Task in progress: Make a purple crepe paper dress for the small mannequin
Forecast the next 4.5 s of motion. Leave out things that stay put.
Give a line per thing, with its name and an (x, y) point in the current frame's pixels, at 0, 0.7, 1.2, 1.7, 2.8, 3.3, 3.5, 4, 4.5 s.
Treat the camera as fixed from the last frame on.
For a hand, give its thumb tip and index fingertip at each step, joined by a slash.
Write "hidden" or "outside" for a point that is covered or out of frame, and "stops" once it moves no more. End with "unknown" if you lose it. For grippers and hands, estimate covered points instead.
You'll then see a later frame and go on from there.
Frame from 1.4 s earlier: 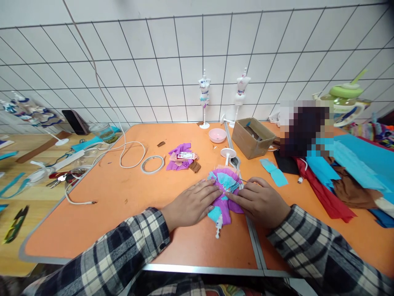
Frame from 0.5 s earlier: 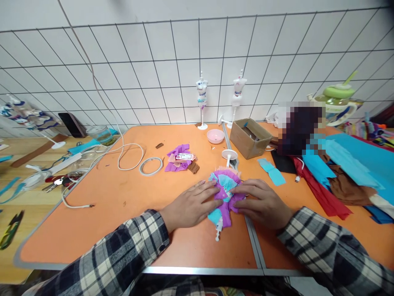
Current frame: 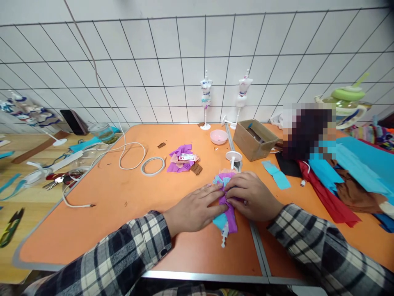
small mannequin in purple and blue paper dress: (227, 201) (228, 203) (230, 201) (230, 200) (231, 191) (210, 165) (206, 167) (195, 150) (196, 152)
left hand: (216, 214)/(228, 206) (217, 214)/(230, 207) (217, 213)/(231, 206) (218, 215)/(231, 207) (211, 212)/(220, 192) (210, 158)/(218, 122) (208, 153)/(208, 142) (193, 130)/(187, 133) (193, 130)/(191, 132)
right hand: (228, 198)/(228, 199) (227, 195)/(226, 194) (226, 182)/(224, 177) (238, 185)/(232, 177) (237, 200)/(227, 199) (210, 136)/(213, 140) (203, 143)/(205, 145) (207, 153)/(205, 138) (201, 152)/(201, 141)

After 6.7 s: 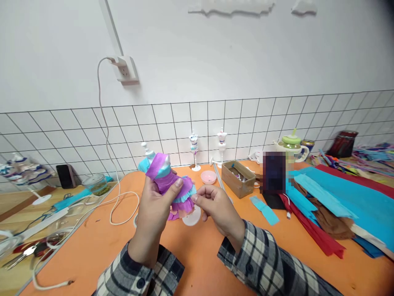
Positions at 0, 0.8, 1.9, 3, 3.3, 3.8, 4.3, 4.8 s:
small mannequin in purple and blue paper dress: (172, 187) (170, 186) (178, 195) (184, 208) (187, 208) (188, 205) stops
left hand: (181, 180)/(171, 171) (174, 178)/(168, 167) (175, 186)/(177, 171) (186, 190)/(190, 176) (185, 187)/(191, 180) (183, 186)/(190, 178) (183, 187)/(190, 171) (196, 202)/(197, 180)
right hand: (190, 195)/(194, 201) (196, 190)/(196, 186) (192, 211)/(189, 208) (201, 211)/(191, 213) (201, 212)/(193, 218) (195, 205)/(198, 196) (201, 192)/(204, 187) (195, 199)/(201, 192)

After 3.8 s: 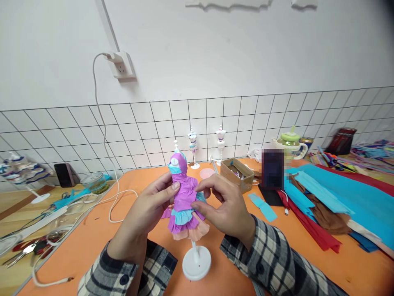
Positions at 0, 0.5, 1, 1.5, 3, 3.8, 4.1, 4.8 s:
small mannequin in purple and blue paper dress: (186, 202) (186, 200) (187, 202) (186, 210) (201, 231) (200, 235) stops
white tape roll: hidden hidden hidden hidden (147, 212) (161, 201) (173, 207) (194, 220)
left hand: (181, 184)/(188, 176) (181, 185)/(188, 169) (194, 199)/(195, 177) (193, 198)/(195, 176) (149, 218)/(145, 222) (170, 208)/(166, 201) (176, 217)/(176, 211) (191, 227)/(195, 230)
right hand: (193, 202)/(196, 193) (199, 189)/(202, 185) (193, 196)/(199, 190) (191, 198)/(192, 193) (211, 218)/(218, 225) (222, 205)/(223, 210) (219, 205)/(220, 208) (207, 222)/(204, 214)

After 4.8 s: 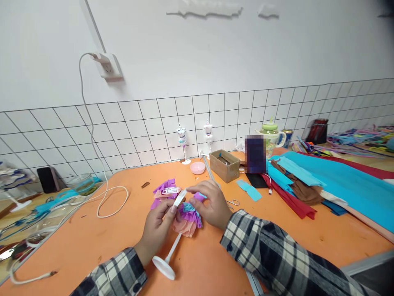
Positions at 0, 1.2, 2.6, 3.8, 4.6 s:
white tape roll: (179, 199) (170, 201) (134, 205) stops
strip of white tape: hidden (175, 213) (182, 196) (177, 204) (190, 209)
left hand: (177, 206)/(181, 211) (168, 207)/(171, 213) (148, 204)/(142, 199) (178, 208)/(180, 213) (180, 204)/(182, 220)
right hand: (191, 198)/(188, 192) (182, 215)/(181, 221) (194, 197)/(190, 200) (200, 199)/(195, 191) (190, 201)/(194, 201)

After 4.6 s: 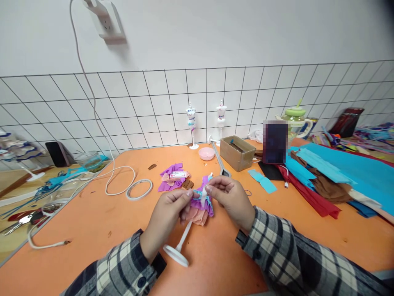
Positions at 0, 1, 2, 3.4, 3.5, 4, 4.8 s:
strip of white tape: (203, 197) (199, 206) (196, 201) (202, 208) (200, 206) (196, 204) (198, 214)
left hand: (192, 191)/(193, 207) (195, 202)/(197, 209) (194, 196)/(194, 201) (198, 198)/(199, 206) (197, 197)/(199, 206) (193, 197)/(194, 205) (197, 202)/(197, 213)
right hand: (204, 189)/(207, 189) (200, 199)/(199, 184) (197, 208)/(197, 195) (198, 198)/(202, 200) (199, 198)/(202, 200) (202, 197)/(203, 189) (197, 203)/(200, 206)

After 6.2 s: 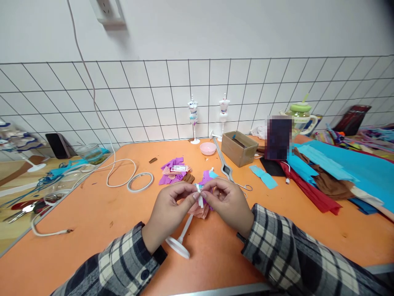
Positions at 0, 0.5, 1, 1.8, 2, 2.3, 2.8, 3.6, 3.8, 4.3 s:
strip of white tape: (200, 197) (200, 200) (198, 190) (200, 191) (200, 193) (200, 192) (197, 190) (186, 183) (187, 184) (186, 186)
left hand: (199, 193)/(200, 198) (202, 195)/(202, 200) (197, 188)/(198, 190) (200, 191)/(199, 193) (199, 191)/(199, 195) (202, 191)/(200, 195) (197, 185)/(198, 188) (181, 183)/(185, 180) (181, 184)/(186, 182) (182, 185)/(187, 185)
right hand: (202, 194)/(202, 195) (203, 200)/(199, 200) (202, 201)/(202, 187) (205, 193)/(203, 194) (204, 194)/(203, 194) (204, 193)/(203, 196) (209, 198)/(205, 203) (237, 176)/(247, 182) (236, 185)/(244, 189) (238, 170)/(244, 183)

